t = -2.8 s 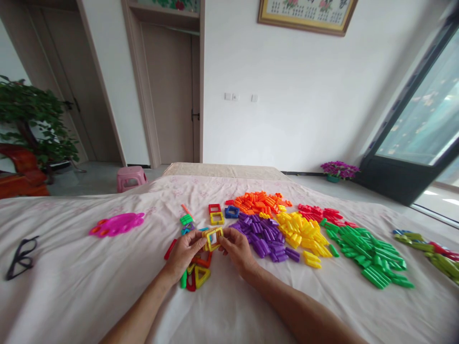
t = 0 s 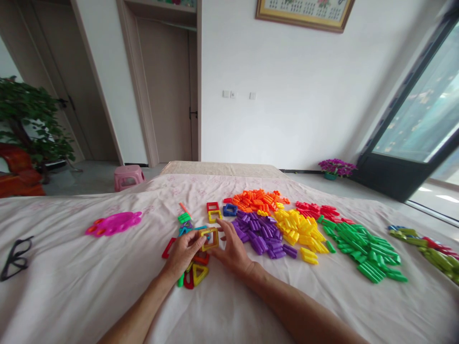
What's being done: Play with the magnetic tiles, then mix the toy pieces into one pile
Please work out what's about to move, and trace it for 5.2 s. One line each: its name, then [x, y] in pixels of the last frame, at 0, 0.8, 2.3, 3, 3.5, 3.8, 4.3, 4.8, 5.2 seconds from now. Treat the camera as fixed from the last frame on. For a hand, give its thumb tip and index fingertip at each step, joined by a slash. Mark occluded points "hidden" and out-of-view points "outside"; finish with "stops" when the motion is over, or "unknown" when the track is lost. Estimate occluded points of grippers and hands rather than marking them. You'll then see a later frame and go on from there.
yellow square magnetic tile: [209, 239] [218, 217] [215, 212] stops
yellow square magnetic tile: [206, 235] [217, 218] [215, 215] [215, 215] [215, 215] [215, 215] [215, 215] hidden hidden
left hand: [206, 238]/[208, 233] [171, 222]/[177, 224] [174, 224]/[178, 225] [178, 225]/[182, 226] [182, 227]/[185, 227] [183, 228]/[186, 228] [182, 230]/[185, 227] stops
right hand: [210, 249]/[217, 220] [221, 224]/[220, 207] [204, 235]/[201, 237] [206, 238]/[203, 238] [207, 237]/[203, 239] [209, 237]/[202, 238] [216, 239]/[209, 233] [218, 227]/[214, 220] [215, 226]/[213, 219]

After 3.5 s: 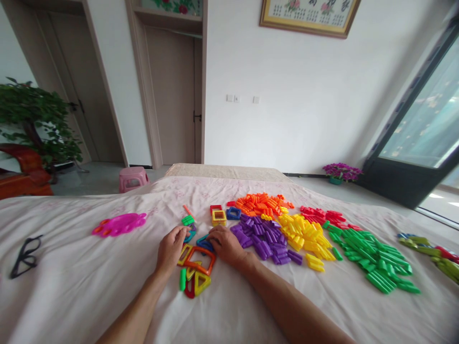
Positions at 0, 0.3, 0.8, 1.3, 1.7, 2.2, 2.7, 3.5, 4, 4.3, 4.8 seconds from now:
teal square magnetic tile: [204, 240] [204, 240] [210, 239] [214, 234] [213, 233] [215, 235] [215, 237] [212, 237] [215, 236] [212, 236] hidden
left hand: [186, 230]/[189, 230] [187, 231]/[190, 230] [186, 232]/[188, 230] [186, 233]/[189, 231] [183, 233]/[187, 231] [190, 239]/[193, 231] stops
right hand: [211, 240]/[206, 243] [213, 240]/[206, 241] [219, 243]/[213, 236] [222, 230]/[218, 223] [219, 230]/[217, 222] [221, 232]/[215, 223] [227, 233]/[218, 222] [217, 238]/[210, 234] [216, 244]/[213, 229] [212, 242]/[206, 230] [202, 241]/[196, 231]

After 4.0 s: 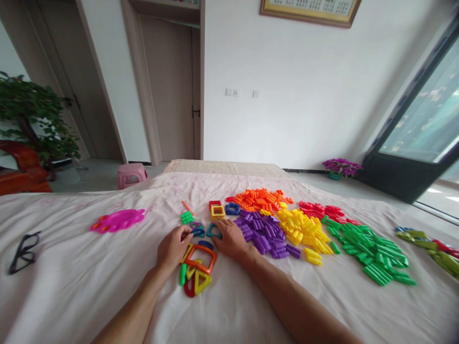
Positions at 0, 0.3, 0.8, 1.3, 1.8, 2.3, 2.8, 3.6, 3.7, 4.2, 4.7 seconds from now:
left hand: [190, 235]/[191, 233] [189, 233]/[191, 231] [190, 235]/[190, 224] [191, 236]/[193, 233] stops
right hand: [215, 239]/[212, 224] [211, 237]/[205, 225] [201, 236]/[195, 226] [200, 234]/[195, 225] [201, 235]/[196, 229] [203, 237]/[196, 230] [204, 237]/[195, 226] [204, 238]/[196, 224] [204, 238]/[196, 226] [204, 237]/[195, 230] [203, 238]/[199, 224]

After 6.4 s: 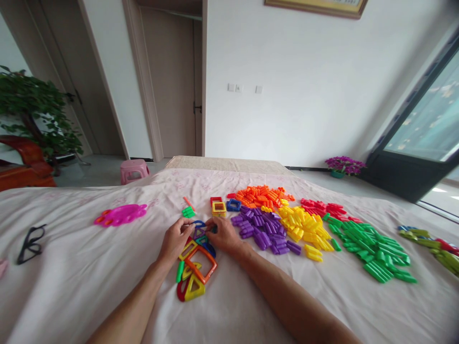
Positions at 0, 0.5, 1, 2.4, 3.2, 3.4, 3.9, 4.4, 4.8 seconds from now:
left hand: [195, 225]/[194, 224] [196, 227]/[197, 226] [199, 229]/[200, 227] [199, 230]/[200, 230] [201, 231]/[200, 232] [200, 231]/[200, 232] [199, 233]/[199, 232] [198, 231]/[199, 231] [195, 225]/[197, 227]
right hand: [211, 233]/[206, 227] [204, 239]/[206, 229] [211, 228]/[205, 222] [207, 230]/[202, 226] [208, 229]/[203, 226] [208, 229]/[203, 226] [206, 233]/[201, 228] [209, 229]/[202, 227] [213, 220]/[211, 215]

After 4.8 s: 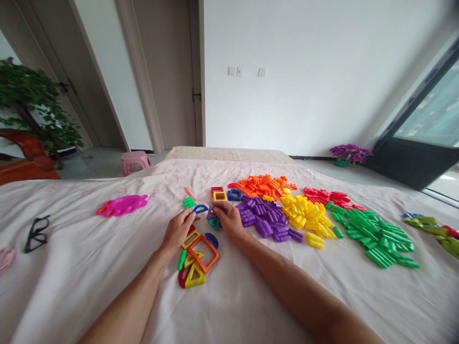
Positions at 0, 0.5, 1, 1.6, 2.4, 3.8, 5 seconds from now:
blue semicircle magnetic tile: [212, 240] [212, 240] [212, 240] [212, 240] [212, 240] [212, 240] [221, 214]
purple magnetic tile: [212, 213] [220, 205] hidden hidden [216, 222] [216, 222] hidden
wide green ribbed block: [189, 203] [189, 203] [189, 203] [203, 206] hidden hidden hidden
left hand: [195, 214]/[199, 216] [196, 215]/[200, 216] [188, 213]/[186, 202] [198, 207]/[199, 205] [181, 199]/[183, 198] [190, 204]/[191, 201] [206, 208]/[206, 207]
right hand: [214, 209]/[212, 204] [220, 203]/[217, 200] [214, 214]/[209, 210] [214, 211]/[212, 200] [340, 205]/[339, 199] [334, 205]/[335, 199] [222, 215]/[220, 215]

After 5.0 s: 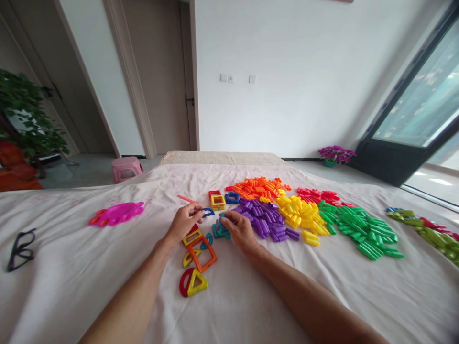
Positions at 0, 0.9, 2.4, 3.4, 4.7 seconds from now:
blue semicircle magnetic tile: [207, 212] [216, 216] [211, 213] [213, 218] [215, 215]
teal curved magnetic tile: [208, 240] [208, 240] hidden [219, 227] [220, 220]
left hand: [205, 212]/[205, 211] [218, 215]/[219, 213] [209, 214]/[209, 209] [220, 224]/[220, 215] [218, 217]/[216, 213]

